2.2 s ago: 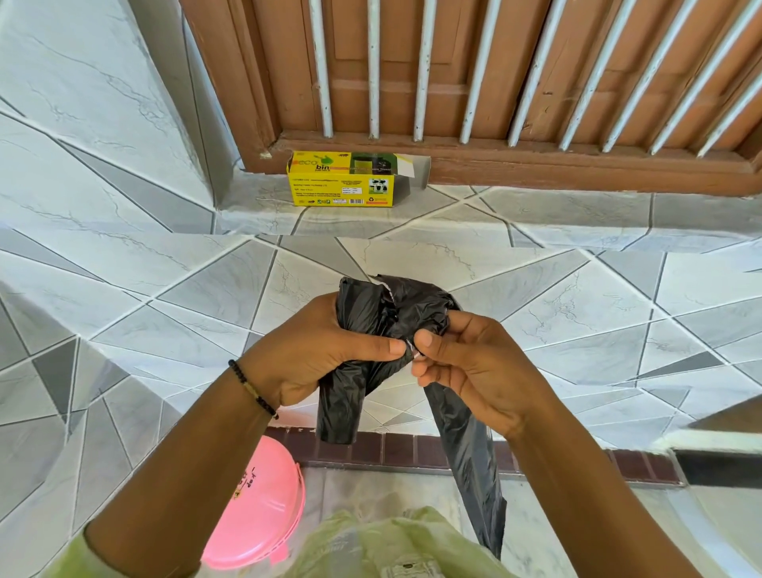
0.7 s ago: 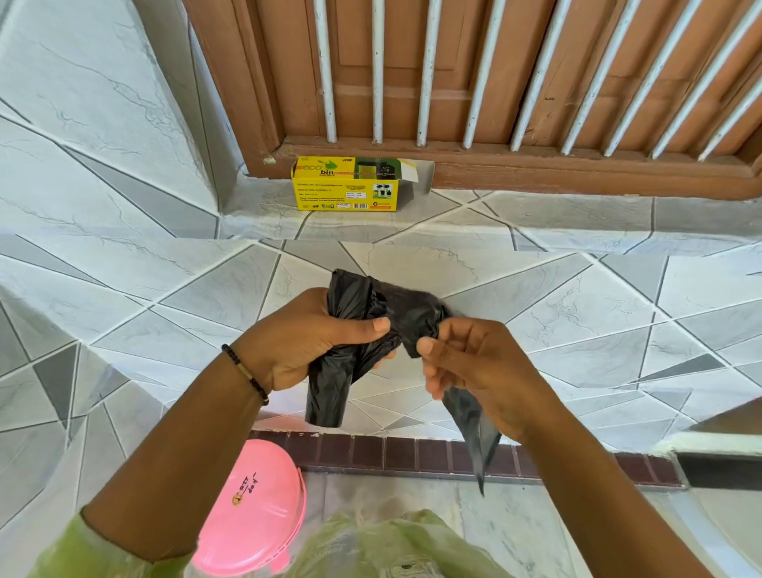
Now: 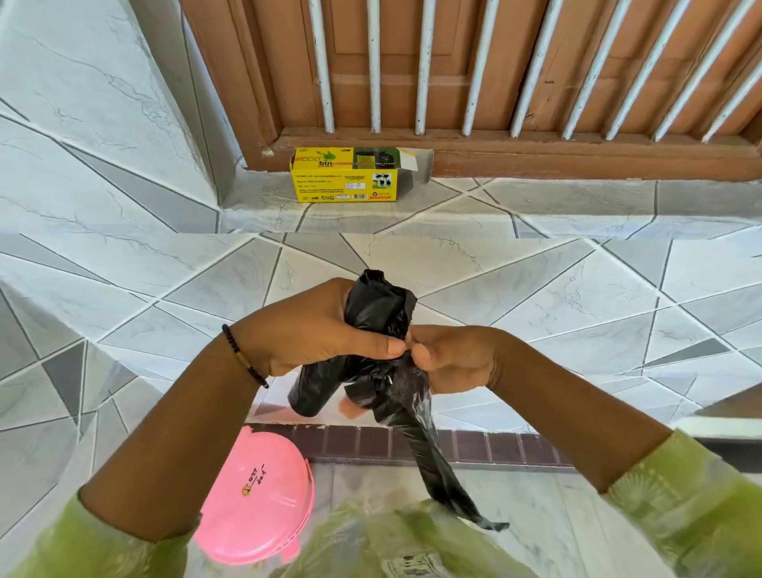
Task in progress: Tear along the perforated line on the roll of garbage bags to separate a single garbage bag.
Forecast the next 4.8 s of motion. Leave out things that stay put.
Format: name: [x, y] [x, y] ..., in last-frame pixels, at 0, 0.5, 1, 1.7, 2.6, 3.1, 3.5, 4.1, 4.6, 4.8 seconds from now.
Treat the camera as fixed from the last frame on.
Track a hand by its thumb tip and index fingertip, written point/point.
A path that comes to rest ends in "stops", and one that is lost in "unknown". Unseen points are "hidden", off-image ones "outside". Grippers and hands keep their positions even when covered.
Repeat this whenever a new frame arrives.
roll of black garbage bags: [345, 352] [333, 357] [345, 346] [375, 318] [348, 315] [357, 321] [328, 294] [368, 311] [344, 315] [350, 294]
single black garbage bag: [419, 435] [447, 384] [462, 405] [415, 415] [483, 368] [474, 402] [477, 395] [432, 401] [465, 361] [463, 424]
left hand: [404, 352]/[403, 350] [399, 335]/[394, 335] [402, 320]/[400, 325] [403, 259]/[417, 268] [392, 276]/[386, 297] [406, 273]/[396, 306] [366, 245]/[351, 271] [348, 243]/[390, 246] [352, 278]/[359, 263] [350, 242]/[358, 233]
right hand: [395, 374]/[344, 374] [391, 336]/[406, 360] [409, 331]/[407, 344] [452, 255]/[432, 266] [408, 324]/[409, 330] [395, 299]/[412, 328] [420, 292]/[452, 320] [387, 294]/[383, 283] [464, 254]/[454, 260] [403, 317]/[421, 309]

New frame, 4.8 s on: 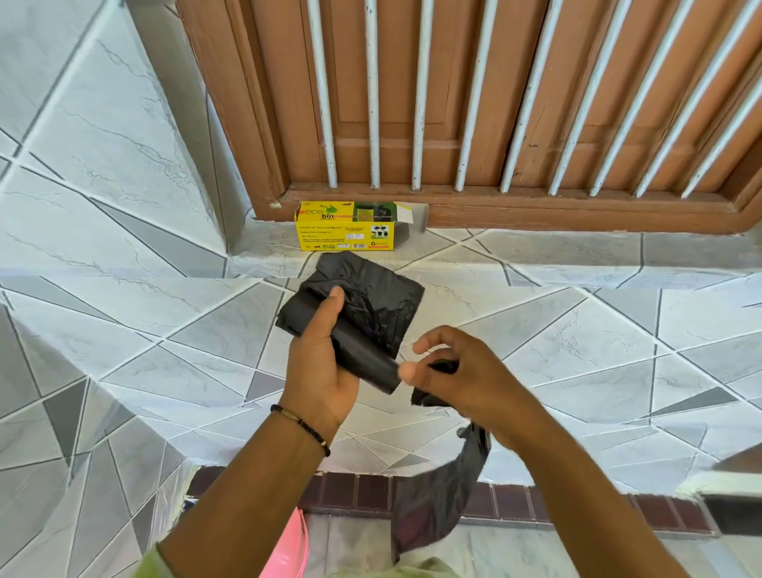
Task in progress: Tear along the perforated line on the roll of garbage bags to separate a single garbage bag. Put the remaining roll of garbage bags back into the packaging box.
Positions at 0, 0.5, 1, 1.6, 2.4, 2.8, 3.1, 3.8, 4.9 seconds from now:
roll of black garbage bags: [345, 341] [358, 336] [362, 317] [381, 304] [393, 292] [425, 259] [449, 246] [434, 262] [352, 353]
single black garbage bag: [452, 477] [440, 449] [421, 431] [442, 407] [456, 401] [461, 373] [484, 352] [477, 375] [446, 458]
yellow garbage bag box: [346, 226] [346, 226] [346, 226] [346, 226] [346, 226] [346, 226] [354, 226] [349, 341] [334, 406]
left hand: [346, 291]/[355, 282] [365, 290]/[381, 278] [340, 280]/[364, 269] [366, 280]/[368, 270] [365, 282]/[365, 275] [375, 241]/[379, 236] [377, 242]/[369, 188] [397, 352]/[351, 307] [326, 365]/[347, 350]
right hand: [394, 365]/[413, 357] [383, 382]/[379, 366] [399, 348]/[398, 349] [404, 334]/[413, 312] [424, 296]/[421, 277] [461, 262]/[458, 253] [483, 257]/[481, 245] [488, 275]/[481, 258] [370, 360]/[373, 313]

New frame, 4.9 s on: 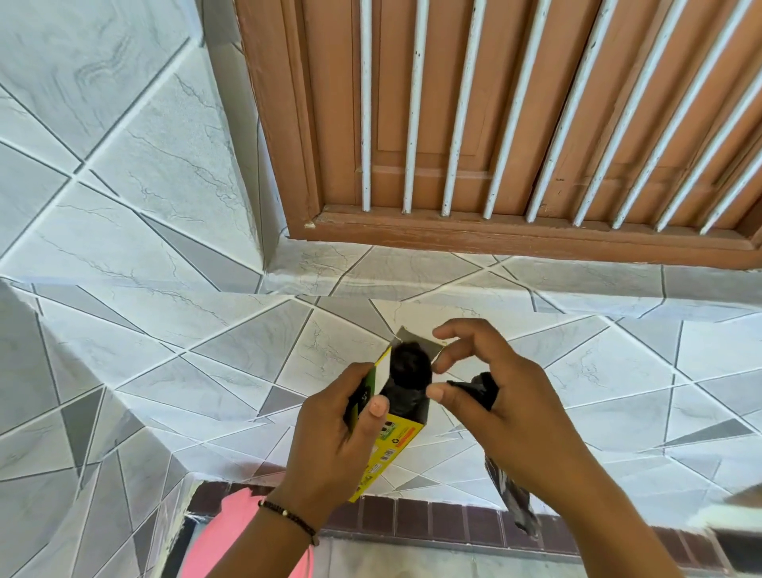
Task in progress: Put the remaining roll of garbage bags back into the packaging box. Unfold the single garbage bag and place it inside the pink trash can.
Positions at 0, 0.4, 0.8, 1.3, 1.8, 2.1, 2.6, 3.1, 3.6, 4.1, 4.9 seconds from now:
roll of black garbage bags: [408, 375] [390, 377] [387, 378] hidden hidden hidden hidden hidden hidden hidden hidden
single black garbage bag: [506, 483] [480, 457] [469, 500] [448, 472] [466, 483] [458, 468] [459, 488] [469, 496] [474, 406] [474, 407] [431, 404]
yellow garbage bag box: [383, 427] [375, 429] [369, 436] [371, 435] [380, 437] [379, 430] [375, 422] [386, 415] [400, 274] [382, 245] [382, 247]
left hand: [383, 387]/[393, 372] [356, 370]/[382, 367] [364, 358]/[384, 376] [390, 357]/[394, 344] [388, 371]/[399, 349] [379, 364]/[398, 345] [368, 351]/[388, 338] [424, 388]/[399, 315] [391, 298]/[383, 244] [377, 251]/[369, 210] [419, 355]/[409, 371]
right hand: [424, 383]/[431, 338] [429, 377]/[424, 351] [397, 411]/[399, 326] [397, 406]/[405, 352] [417, 364]/[412, 357] [418, 368]/[408, 357] [401, 391]/[391, 367] [411, 400]/[425, 364] [466, 306]/[474, 295] [472, 303]/[460, 309] [457, 374]/[451, 367]

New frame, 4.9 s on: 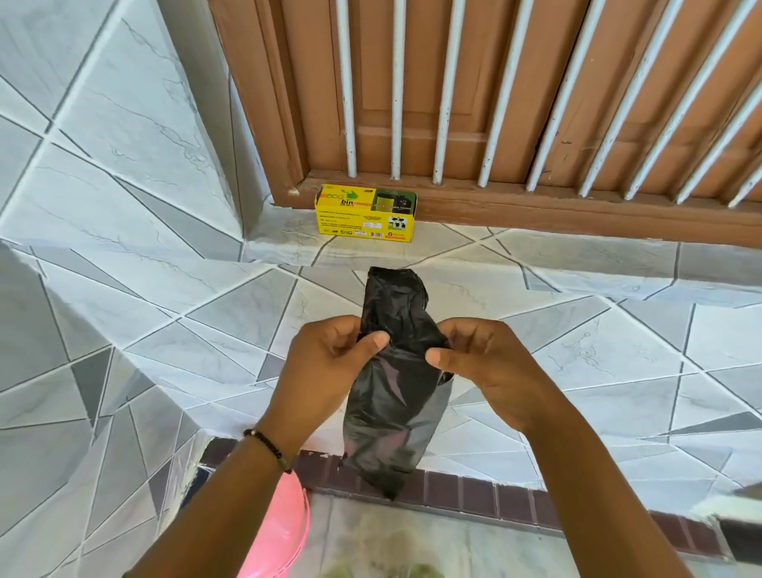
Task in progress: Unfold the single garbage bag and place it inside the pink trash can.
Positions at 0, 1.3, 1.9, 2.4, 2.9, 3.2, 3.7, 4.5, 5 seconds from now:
single black garbage bag: [394, 381] outside outside outside outside outside outside outside outside
left hand: [384, 331]/[375, 346] outside outside outside outside outside outside outside outside
right hand: [424, 352]/[418, 344] outside outside outside outside outside outside outside outside

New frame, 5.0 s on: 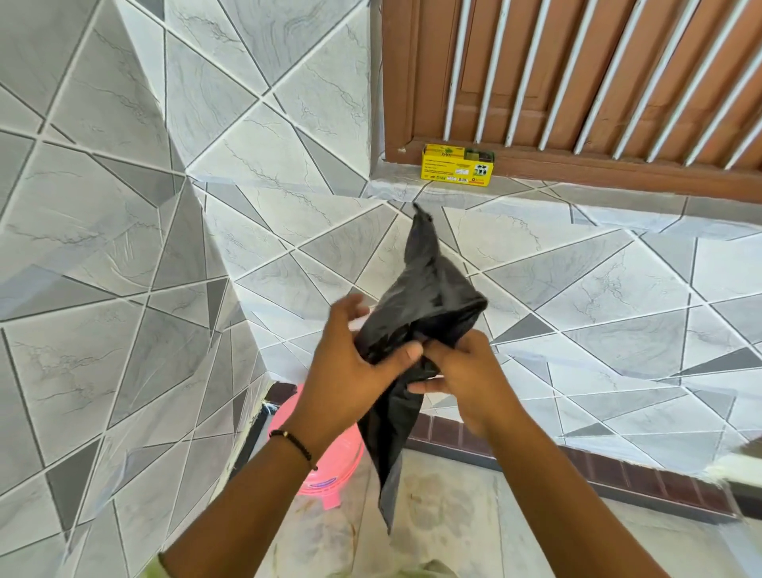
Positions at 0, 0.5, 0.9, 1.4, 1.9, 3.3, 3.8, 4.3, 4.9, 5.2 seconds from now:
single black garbage bag: [407, 340] [396, 342] [403, 384] [425, 379] [423, 377] [424, 392] [426, 391] [444, 404] [426, 400] [431, 337]
left hand: [415, 344]/[377, 304] [357, 325]/[373, 327] [367, 333]/[382, 335] [402, 350]/[433, 368] [351, 333]/[371, 332] [400, 351]/[389, 374] [361, 325]/[376, 320] [401, 331]/[403, 350] [378, 317]/[375, 340] [360, 287]/[362, 332]
right hand: [416, 338]/[407, 329] [377, 369]/[390, 380] [423, 343]/[427, 371] [462, 326]/[463, 328] [488, 312]/[503, 315] [419, 356]/[420, 359] [459, 333]/[435, 309] [432, 352]/[435, 361] [414, 367]/[410, 366] [442, 331]/[413, 315]

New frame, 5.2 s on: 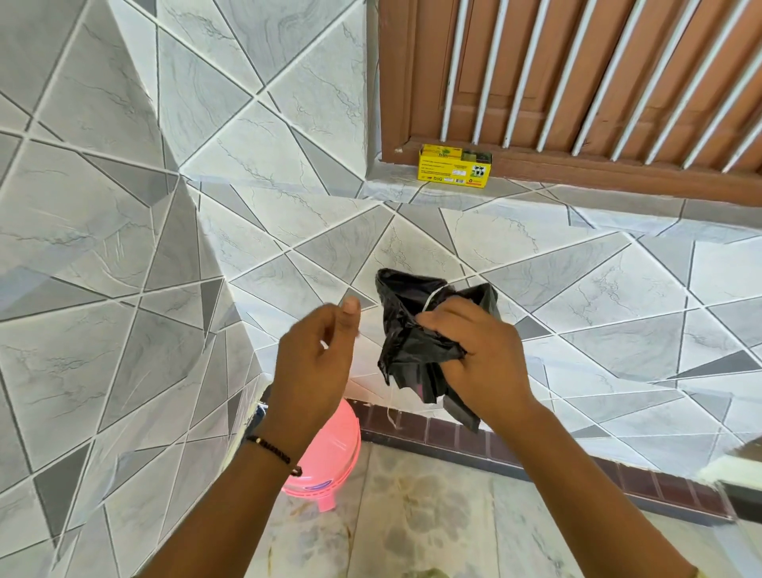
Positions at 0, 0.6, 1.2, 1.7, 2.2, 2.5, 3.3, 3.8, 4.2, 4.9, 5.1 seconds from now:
single black garbage bag: [426, 343] [410, 337] [416, 409] [412, 400] [425, 400] [414, 402] [442, 401] [426, 437] [419, 426] [406, 410] [398, 413]
left hand: [353, 293]/[356, 337] [322, 309]/[346, 310] [398, 335]/[376, 315] [387, 334]/[391, 329] [458, 348]/[433, 367] [396, 321]/[395, 328] [413, 335]/[423, 363] [409, 337]/[406, 346] [405, 336]/[378, 334] [399, 345]/[405, 351] [409, 330]/[379, 367]
right hand: [437, 337]/[408, 320] [472, 366]/[444, 334] [405, 341]/[403, 345] [412, 331]/[408, 337] [479, 288]/[469, 307] [423, 364]/[430, 332] [412, 348]/[450, 360] [413, 357]/[419, 361] [421, 351]/[424, 356] [446, 314]/[443, 332] [416, 343]/[425, 351]

